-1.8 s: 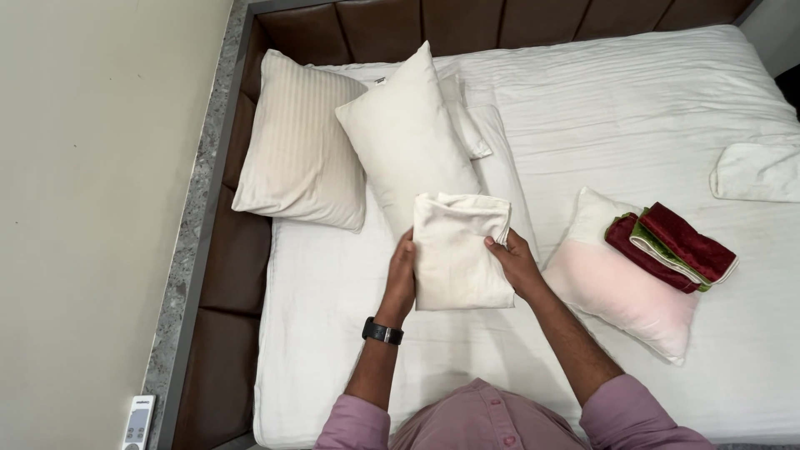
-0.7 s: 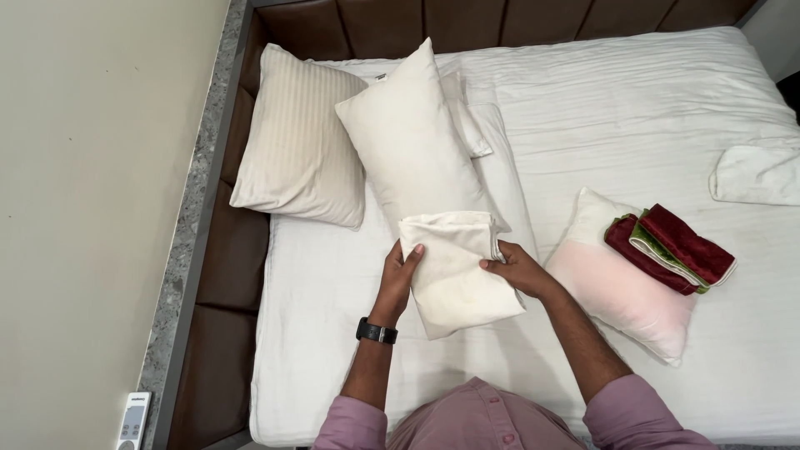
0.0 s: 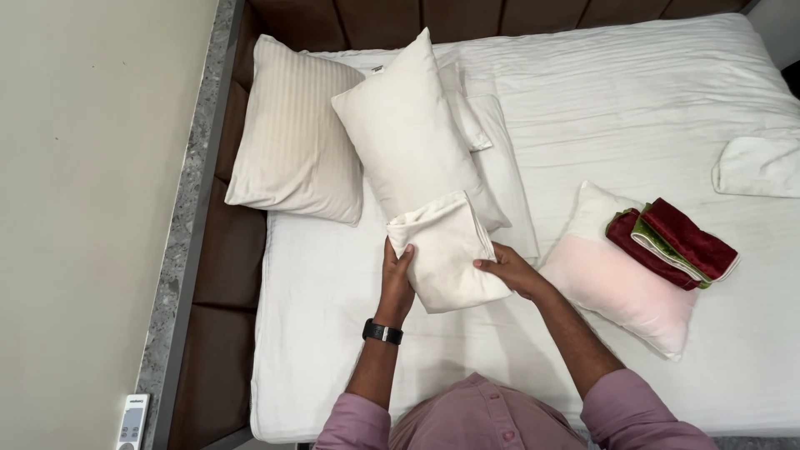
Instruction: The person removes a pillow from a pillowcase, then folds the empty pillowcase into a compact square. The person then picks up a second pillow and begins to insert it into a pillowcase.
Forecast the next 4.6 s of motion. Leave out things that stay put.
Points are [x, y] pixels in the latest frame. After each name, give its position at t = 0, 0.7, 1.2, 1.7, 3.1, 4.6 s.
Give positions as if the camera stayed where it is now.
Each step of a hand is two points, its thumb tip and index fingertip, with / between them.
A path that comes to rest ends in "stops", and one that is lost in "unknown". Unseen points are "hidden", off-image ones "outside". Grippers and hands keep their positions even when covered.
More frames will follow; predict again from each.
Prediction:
folded cream pillowcase: [446, 252] [469, 240] [503, 231] [525, 209] [667, 213] [704, 297]
left hand: [410, 245]/[395, 226] [453, 267]/[435, 245] [478, 266]/[469, 238] [492, 256]/[483, 229] [483, 282]/[482, 266] [438, 276]/[433, 264]
right hand: [477, 264]/[471, 252] [487, 270]/[491, 243] [512, 272]/[513, 246] [535, 258]/[537, 239] [677, 258]/[690, 248] [505, 235]/[517, 216]

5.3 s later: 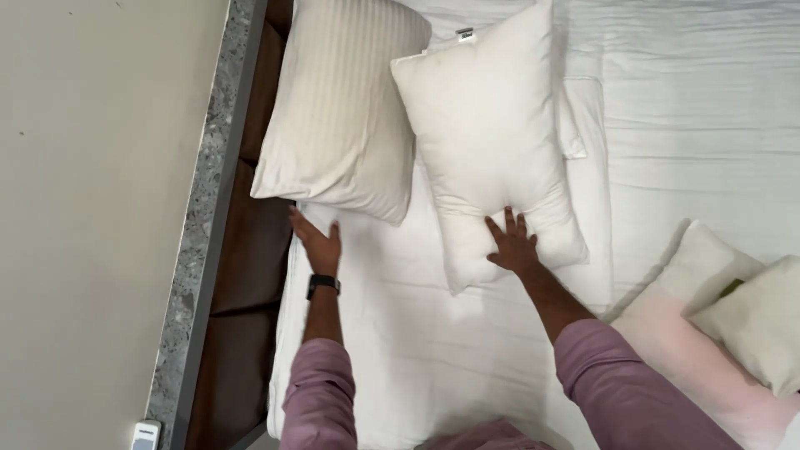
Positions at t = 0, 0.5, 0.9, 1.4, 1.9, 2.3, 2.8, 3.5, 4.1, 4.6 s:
pillow in striped pillowcase: [342, 106] [340, 115] [345, 120] [356, 141] [365, 185] [374, 202] [380, 213] [476, 251] [466, 307] [453, 301]
left hand: [336, 223]/[295, 208] [299, 192]/[243, 190] [272, 215]/[244, 211] [304, 229]/[308, 214] [430, 288]/[436, 277] [479, 319]/[483, 308] [472, 327]/[475, 318] [472, 264]/[460, 232] [464, 281]/[450, 280] [471, 281]/[463, 283]
right hand: [491, 256]/[487, 218] [491, 270]/[487, 232] [495, 280]/[493, 241] [494, 285]/[490, 247] [487, 305]/[485, 273] [428, 255]/[437, 228] [454, 276]/[454, 271] [494, 315]/[492, 312] [545, 274]/[542, 275] [486, 279]/[481, 255]

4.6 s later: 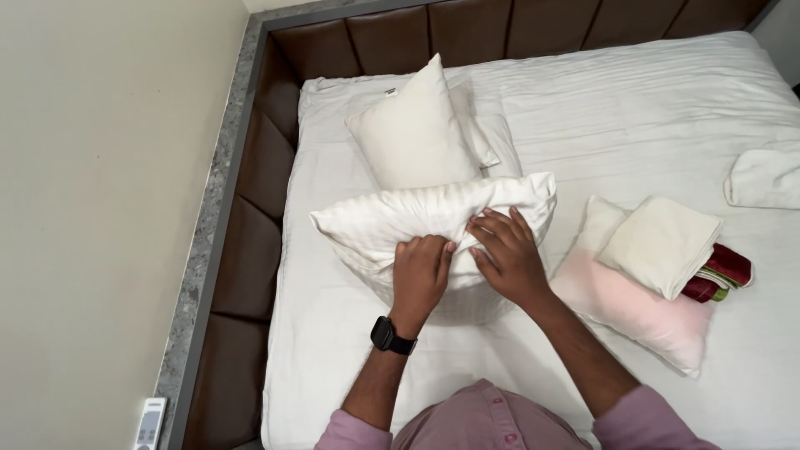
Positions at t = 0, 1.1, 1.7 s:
left hand: [455, 243]/[450, 251] [464, 252]/[436, 200] [448, 228]/[432, 212]
right hand: [470, 249]/[465, 226] [473, 262]/[468, 254] [472, 263]/[470, 237]

